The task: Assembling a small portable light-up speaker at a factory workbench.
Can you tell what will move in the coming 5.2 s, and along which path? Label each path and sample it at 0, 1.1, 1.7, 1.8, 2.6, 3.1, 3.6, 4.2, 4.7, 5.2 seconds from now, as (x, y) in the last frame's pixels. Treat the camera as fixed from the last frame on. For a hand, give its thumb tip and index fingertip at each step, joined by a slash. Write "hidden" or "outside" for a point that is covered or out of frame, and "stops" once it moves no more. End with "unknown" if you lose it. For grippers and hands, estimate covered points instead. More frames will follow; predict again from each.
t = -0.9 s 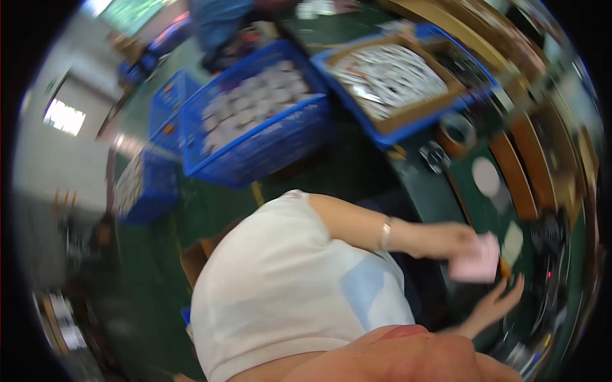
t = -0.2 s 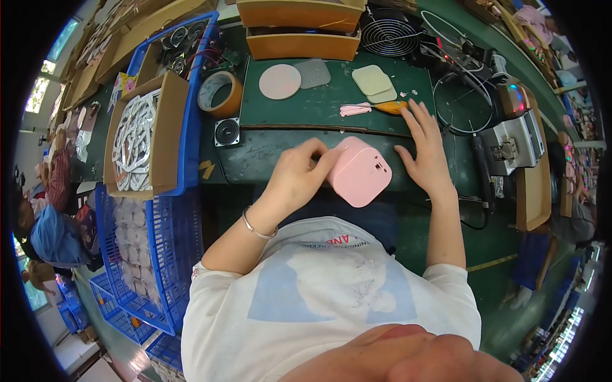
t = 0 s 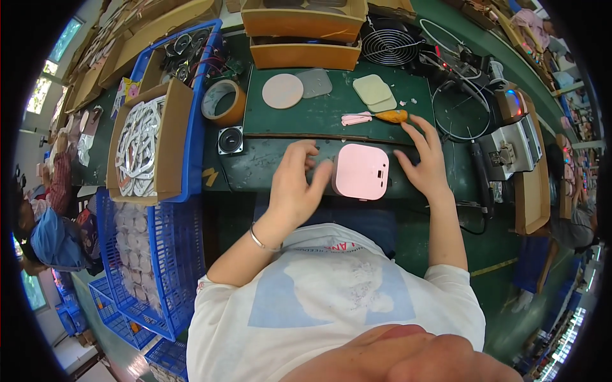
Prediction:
pink plastic speaker shell: (361, 171) (336, 147) (369, 174) (369, 162) (376, 157) (364, 162) (408, 224) (370, 333) hidden hidden
blue-handled cutting pliers: hidden (408, 172) (451, 158) (447, 157) (340, 212) (440, 114) (443, 129) stops
left hand: (335, 173)/(320, 153) (293, 130)/(342, 125) (355, 175)/(361, 133) (373, 190)/(357, 127) (371, 184)/(362, 136) (367, 187)/(352, 134) (386, 240)/(411, 214) (363, 190)/(365, 184) (342, 203)/(347, 195) (311, 209)/(309, 188)
right hand: (402, 151)/(405, 123) (394, 181)/(407, 152) (464, 148)/(459, 139) (453, 145)/(446, 142) (332, 199)/(327, 188) (415, 118)/(440, 102) (405, 233)/(409, 204) (354, 330)/(371, 338) (379, 228)/(381, 223) (364, 223)/(367, 204)

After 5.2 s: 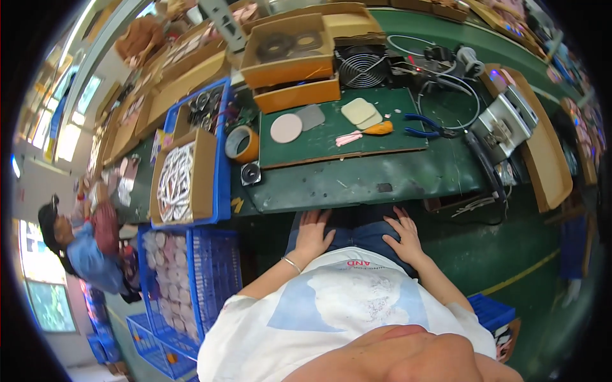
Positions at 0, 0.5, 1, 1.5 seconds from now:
small pink strap bundle: (348, 138) (348, 138) (351, 139) (325, 125)
left hand: (334, 232)/(330, 213) (337, 157)/(336, 146) (352, 143)/(340, 139) (319, 126)/(322, 122)

